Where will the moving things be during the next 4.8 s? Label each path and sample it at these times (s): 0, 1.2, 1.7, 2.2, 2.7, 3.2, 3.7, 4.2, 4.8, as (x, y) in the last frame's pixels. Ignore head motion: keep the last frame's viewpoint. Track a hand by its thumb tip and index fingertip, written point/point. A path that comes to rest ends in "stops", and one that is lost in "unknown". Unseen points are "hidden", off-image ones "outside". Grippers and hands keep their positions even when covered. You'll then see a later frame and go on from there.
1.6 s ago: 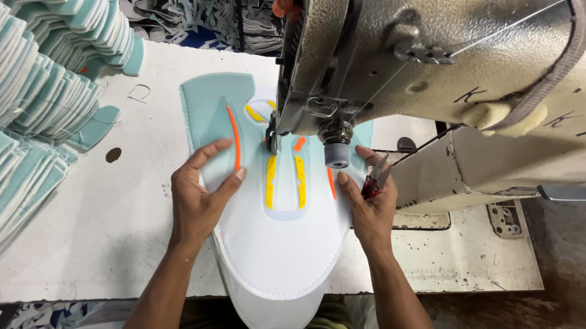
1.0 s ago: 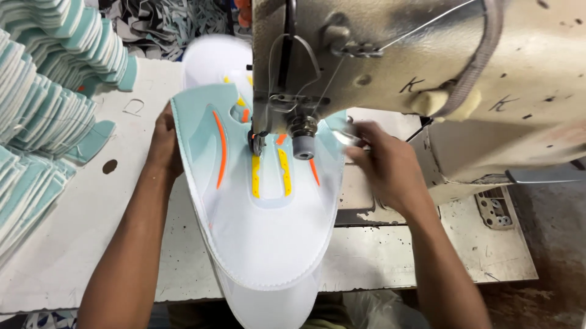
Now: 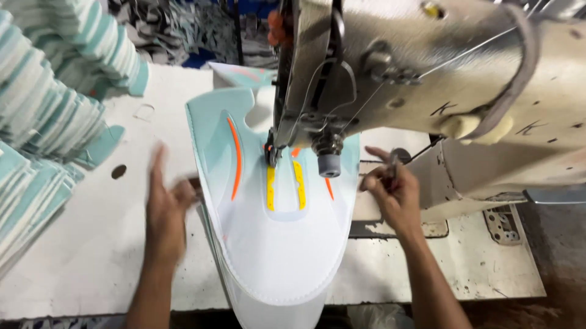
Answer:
red-handled thread snips: (391, 174) (364, 157) (356, 213) (307, 262) (344, 232) (381, 202) (370, 214) (370, 185) (342, 252)
mint and white shoe upper: (279, 195) (280, 173) (287, 175) (286, 180) (297, 176) (287, 199) (281, 189) (279, 168) (262, 113)
mint and white shoe upper: (279, 317) (279, 317) (279, 317) (279, 317) (279, 317) (279, 317) (279, 317) (279, 317) (280, 272)
left hand: (190, 181)/(162, 150) (261, 196)/(251, 162) (254, 167)/(256, 128) (279, 226)/(252, 189) (265, 196)/(258, 164) (242, 183)/(247, 147) (236, 199)/(221, 156) (237, 173)/(222, 133) (250, 270)/(213, 244)
right hand: (364, 177)/(370, 153) (338, 161)/(340, 152) (327, 216)/(324, 201) (289, 253)/(290, 227) (356, 126)/(361, 115) (352, 214)/(355, 193) (338, 216)/(342, 194) (339, 187)/(344, 167) (321, 260)/(337, 243)

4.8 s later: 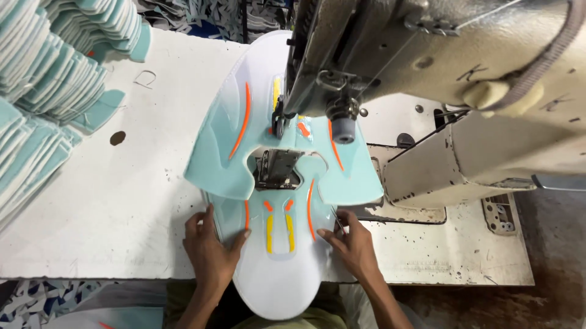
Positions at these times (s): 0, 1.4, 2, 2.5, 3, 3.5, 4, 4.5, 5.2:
red-handled thread snips: (341, 225) (376, 209) (371, 174) (372, 155) (387, 142) (382, 146) (377, 150) (371, 155) (369, 126)
mint and white shoe upper: (277, 111) (277, 111) (277, 111) (277, 111) (262, 77) (255, 15) (247, 14) hidden hidden
mint and white shoe upper: (279, 239) (283, 209) (281, 178) (279, 166) (281, 159) (281, 159) (281, 159) (283, 164) (284, 142)
left hand: (249, 238)/(213, 210) (241, 200)/(234, 177) (240, 162)/(232, 142) (189, 136)/(161, 113) (192, 54)/(225, 69) (237, 35)/(234, 9) (182, 13)/(143, 8) (259, 191)/(250, 162) (264, 156)/(252, 125)
right hand: (320, 231)/(336, 216) (332, 203)/(362, 170) (329, 169)/(356, 141) (330, 150)/(354, 124) (384, 147)/(377, 135) (309, 96)/(302, 83) (363, 89)/(364, 83) (340, 161)/(343, 140) (342, 134)/(345, 117)

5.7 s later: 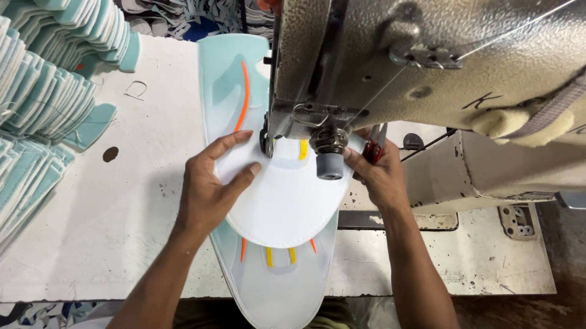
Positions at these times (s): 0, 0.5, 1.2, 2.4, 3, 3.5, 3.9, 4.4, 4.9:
red-handled thread snips: (375, 146) (350, 223) hidden (384, 209) (389, 156) (346, 233) (365, 285) (378, 225) (382, 208)
mint and white shoe upper: (284, 151) (292, 160) (299, 163) (284, 178) (286, 152) (254, 108) stops
mint and white shoe upper: (279, 270) (279, 270) (279, 270) (279, 270) (279, 270) (283, 257) (283, 283) (276, 242) (280, 215)
left hand: (257, 168)/(248, 134) (254, 136)/(234, 78) (273, 191)/(252, 152) (232, 189)/(221, 154) (236, 147)/(221, 116) (248, 252)/(212, 233) (239, 308)/(209, 282) (238, 213)/(232, 188) (238, 193)/(230, 168)
right hand: (342, 150)/(346, 141) (321, 219)/(321, 198) (381, 162)/(378, 152) (348, 205)/(352, 184) (354, 159)/(359, 141) (324, 240)/(345, 224) (339, 281)/(357, 268) (342, 225)/(355, 204) (345, 204)/(359, 181)

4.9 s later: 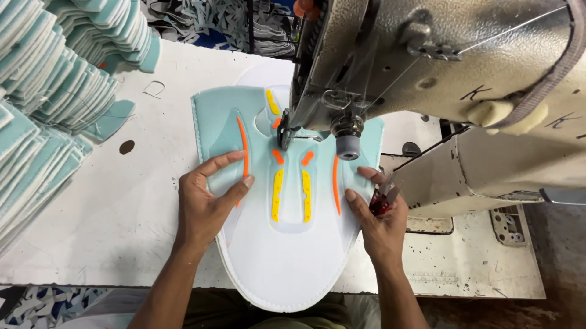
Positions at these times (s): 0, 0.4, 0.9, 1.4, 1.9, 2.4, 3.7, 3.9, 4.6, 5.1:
red-handled thread snips: (384, 197) (388, 173) (384, 162) hidden hidden hidden (383, 147) (382, 150) (343, 233) (383, 254)
mint and white shoe upper: (275, 91) (275, 91) (275, 91) (263, 19) (262, 8) (253, 19) hidden hidden hidden hidden
mint and white shoe upper: (291, 198) (292, 182) (291, 179) (292, 163) (292, 163) (292, 163) (296, 156) (297, 154) (305, 164) (312, 157)
left hand: (251, 179)/(243, 156) (254, 165)/(246, 145) (194, 127)/(193, 120) (225, 61)/(235, 53) (250, 49)/(242, 30) (189, 43)/(155, 49) (275, 176)/(264, 142) (274, 171)/(264, 137) (238, 145)/(186, 99) (283, 183)/(270, 151)
right hand: (349, 193)/(362, 173) (351, 171)/(362, 153) (349, 162)/(360, 141) (341, 118)/(353, 113) (307, 102)/(308, 91) (372, 115)/(379, 104) (356, 153)/(359, 141) (355, 154)/(360, 145) (315, 224)/(315, 206) (366, 239)/(354, 238)

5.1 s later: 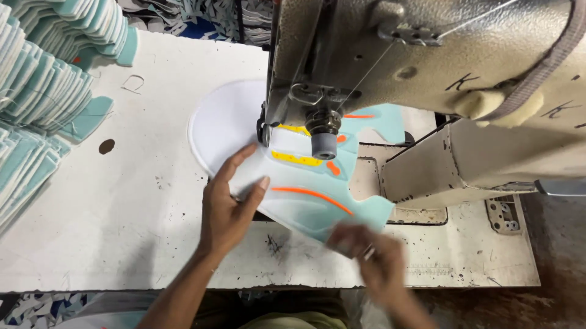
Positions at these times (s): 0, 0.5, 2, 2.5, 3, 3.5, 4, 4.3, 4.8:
red-handled thread snips: (368, 251) (374, 147) (377, 127) (367, 208) (327, 217) (237, 246) (185, 259) (188, 262) (164, 254)
mint and white shoe upper: (295, 151) (289, 174) (281, 125) (278, 105) stops
left hand: (264, 178)/(251, 145) (238, 162)/(253, 133) (235, 129)/(216, 91) unknown
right hand: (352, 236)/(339, 235) (349, 164)/(348, 139) (356, 130)/(358, 126) (347, 215)/(348, 214) (307, 226)/(310, 221) (219, 266)/(223, 257) (169, 285)/(170, 274) (170, 289)/(174, 278) (138, 287)/(139, 271)

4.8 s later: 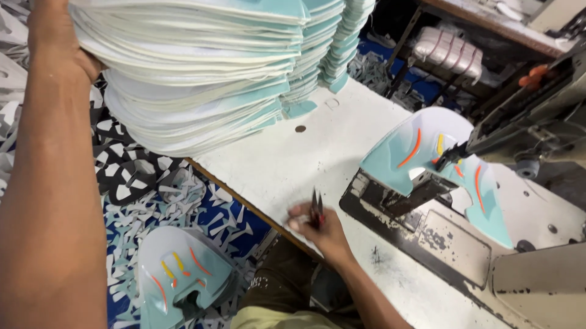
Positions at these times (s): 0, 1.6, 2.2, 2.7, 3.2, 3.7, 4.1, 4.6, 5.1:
red-handled thread snips: (317, 209) hidden hidden hidden hidden hidden hidden hidden (491, 316)
stack of mint and white shoe uppers: (192, 35) (284, 208) (288, 210) (296, 156) (288, 183) (342, 266) (382, 279) (393, 252) (402, 251)
right hand: (290, 221)/(290, 212) (335, 226)/(342, 212) (336, 240)/(358, 198) (352, 216)/(361, 173) (338, 254)/(354, 197) outside/(368, 320) outside (464, 312)/(447, 314) (455, 290)/(482, 287)

